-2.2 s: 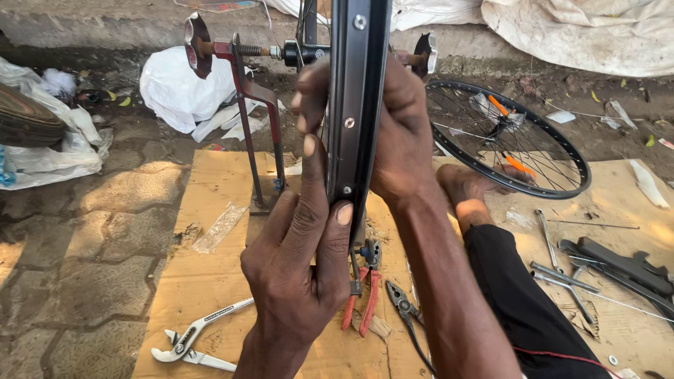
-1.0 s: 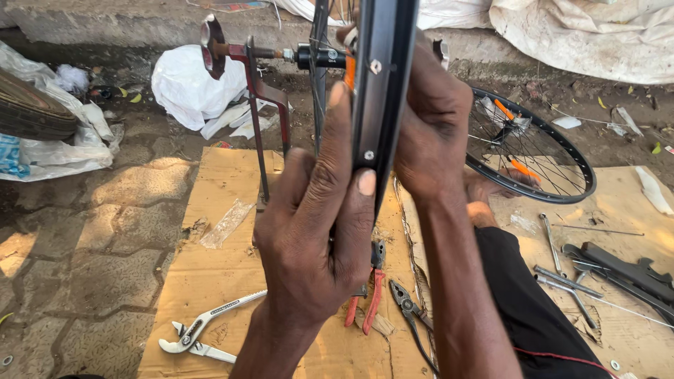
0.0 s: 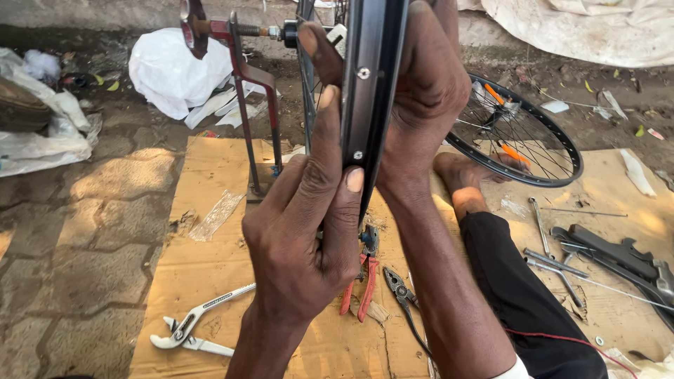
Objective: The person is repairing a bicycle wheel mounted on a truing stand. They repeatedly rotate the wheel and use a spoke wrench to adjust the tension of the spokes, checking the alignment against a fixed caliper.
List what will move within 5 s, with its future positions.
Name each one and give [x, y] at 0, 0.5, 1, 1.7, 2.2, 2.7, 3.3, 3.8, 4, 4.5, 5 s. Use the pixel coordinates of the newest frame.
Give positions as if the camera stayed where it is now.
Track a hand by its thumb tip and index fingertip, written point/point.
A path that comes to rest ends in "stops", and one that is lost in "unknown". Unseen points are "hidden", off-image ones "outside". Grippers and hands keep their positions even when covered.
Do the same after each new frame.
black bicycle wheel with orange reflectors: [360, 95] [354, 100] [350, 114] [330, 129] [326, 134] [310, 134] [337, 139] [322, 138] [323, 139] [306, 117] [295, 105]
round silver spoke wrench: [337, 37] [404, 50] [428, 160] [377, 268] [376, 268] [375, 268] [377, 268] [377, 266] [377, 266] [392, 247] [379, 214]
left hand: [353, 168]/[325, 106] [345, 177]/[330, 116] [297, 229]/[318, 219] [326, 242]/[311, 211] [339, 246]/[317, 224] [336, 254]/[319, 252] [326, 239]/[305, 216] [338, 248]/[325, 233] [338, 240]/[333, 230] [334, 249]/[329, 234] [323, 254]/[313, 236]
right hand: [319, 59]/[370, 70] [373, 82]/[395, 76] [407, 181]/[426, 179] [364, 289]/[379, 282] [361, 290]/[380, 283] [361, 291]/[377, 283] [364, 289]/[381, 282] [364, 290]/[379, 280] [364, 290]/[378, 281] [383, 269]/[392, 254] [369, 236]/[394, 194]

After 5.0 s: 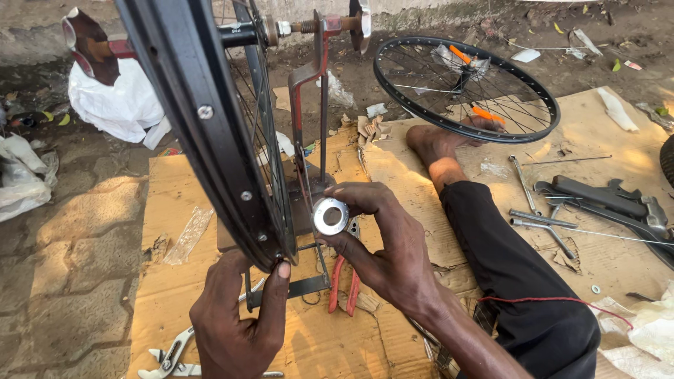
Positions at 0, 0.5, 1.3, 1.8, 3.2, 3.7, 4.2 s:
black bicycle wheel with orange reflectors: [219, 116] [247, 99] [244, 83] [234, 88] [240, 73] [222, 69] [242, 74]
round silver spoke wrench: [331, 216] [294, 181] [179, 68] [178, 27] [199, 76] [206, 66] [212, 57]
left hand: [281, 267]/[267, 250] [272, 260]/[233, 237] [271, 227]/[215, 168] [260, 218]/[205, 156] [269, 220]/[222, 157] [257, 217]/[200, 145] [270, 216]/[215, 152]
right hand: [326, 239]/[340, 193] [286, 217]/[285, 175] [172, 102]/[220, 43] [225, 55]/[260, 59] [201, 94]/[212, 56] [232, 90]/[238, 41] [232, 32]/[215, 32]

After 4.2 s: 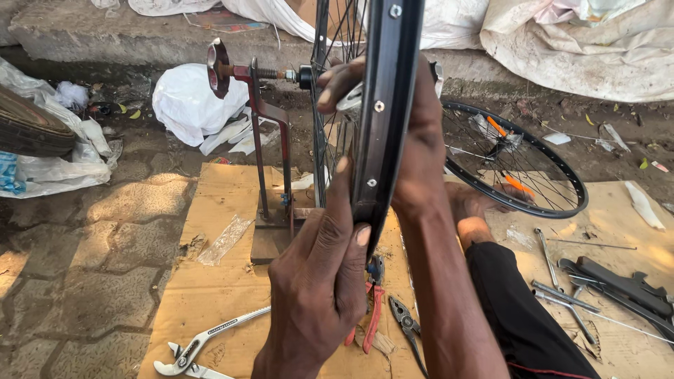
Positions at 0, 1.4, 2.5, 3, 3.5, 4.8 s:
black bicycle wheel with orange reflectors: [371, 116] [370, 124] [333, 153] [336, 166] [333, 170] [339, 175]
round silver spoke wrench: [351, 100] [351, 126] [388, 295] [383, 302] stops
left hand: [361, 227]/[338, 168] [358, 217]/[334, 158] [302, 249]/[310, 227] [348, 258]/[326, 238] [349, 258]/[331, 246] [346, 252]/[331, 236]
right hand: [375, 87]/[356, 83] [346, 139]/[347, 97] [368, 309]/[376, 303] [362, 313]/[371, 308] stops

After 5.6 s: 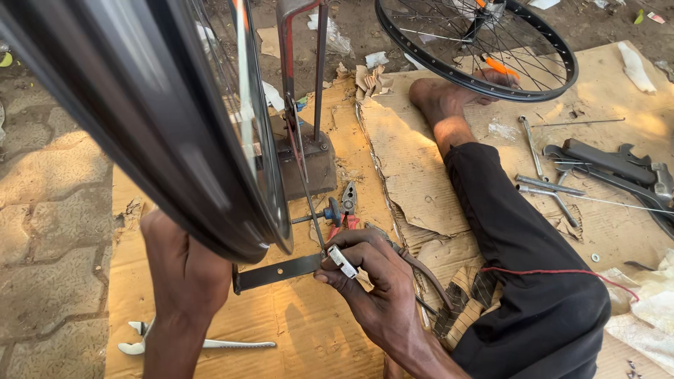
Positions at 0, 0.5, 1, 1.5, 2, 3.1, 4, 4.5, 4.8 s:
black bicycle wheel with orange reflectors: [174, 111] [157, 117] [154, 126] [156, 133] [157, 135] [157, 145] [149, 151] [255, 127] [240, 113]
left hand: [217, 195]/[239, 223] [268, 267]/[248, 221] [276, 256]/[255, 233] [277, 259]/[258, 244] [272, 257]/[252, 230] [225, 254]/[233, 266] [273, 272]/[265, 261] [237, 265]/[222, 250] [227, 254]/[198, 212]

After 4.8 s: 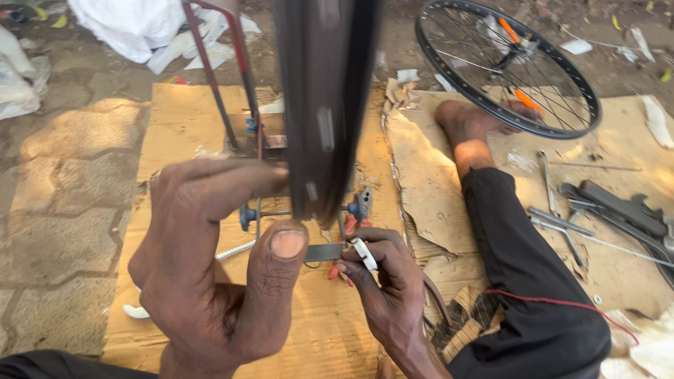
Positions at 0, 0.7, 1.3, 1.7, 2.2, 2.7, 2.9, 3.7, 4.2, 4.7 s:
black bicycle wheel with orange reflectors: [326, 95] [277, 89] [261, 97] [236, 76] [268, 64] outside outside outside outside outside
round silver spoke wrench: [364, 254] [363, 257] [364, 260] [361, 259] [375, 229] [367, 138] [345, 80] outside outside outside
left hand: [297, 214]/[268, 176] [308, 224]/[298, 206] [305, 239]/[294, 226] [301, 235]/[294, 225] [298, 231]/[297, 215] [291, 195]/[283, 157] [291, 188]/[259, 122] [302, 184]/[247, 77] [302, 175]/[254, 61] [289, 144]/[237, 28]
right hand: [344, 265]/[348, 257] [341, 267]/[347, 256] [339, 270]/[348, 260] [337, 273]/[349, 263] [371, 247]/[371, 226] [350, 180]/[379, 126] [329, 121]/[350, 32] outside outside outside

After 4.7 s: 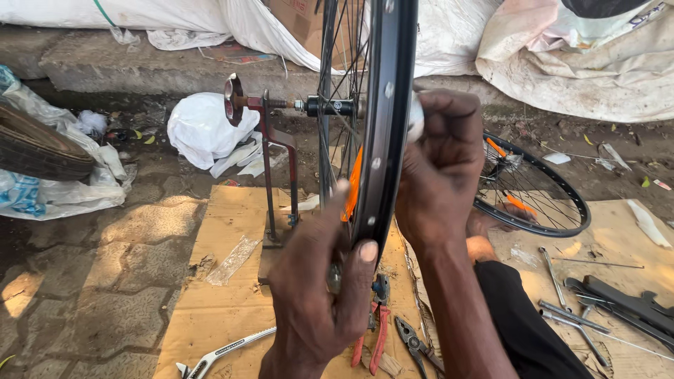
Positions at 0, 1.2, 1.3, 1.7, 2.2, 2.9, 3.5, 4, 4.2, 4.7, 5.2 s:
black bicycle wheel with orange reflectors: [374, 126] [375, 125] [376, 120] [371, 114] [365, 115] [369, 120] [379, 130] [376, 191] [368, 216] [365, 211] [369, 199]
round silver spoke wrench: [415, 116] hidden hidden [424, 153] [401, 168] [360, 143] [422, 216] [389, 332] [390, 330] stops
left hand: [358, 240]/[335, 186] [360, 256]/[350, 204] [362, 256]/[351, 202] [368, 247]/[335, 193] [357, 256]/[352, 230] [362, 269]/[338, 214] [342, 287]/[355, 266] [292, 250]/[309, 243] [298, 257]/[309, 247] [302, 258]/[313, 244] [325, 233]/[322, 194]
right hand: [392, 133]/[411, 116] [339, 150]/[376, 141] [348, 169]/[366, 133] [425, 160]/[417, 155] [381, 191]/[395, 169] [367, 169]/[368, 146] [412, 228]/[408, 226] [375, 343]/[387, 338] [375, 341]/[386, 338] [373, 335]/[383, 332] [373, 334]/[384, 328]

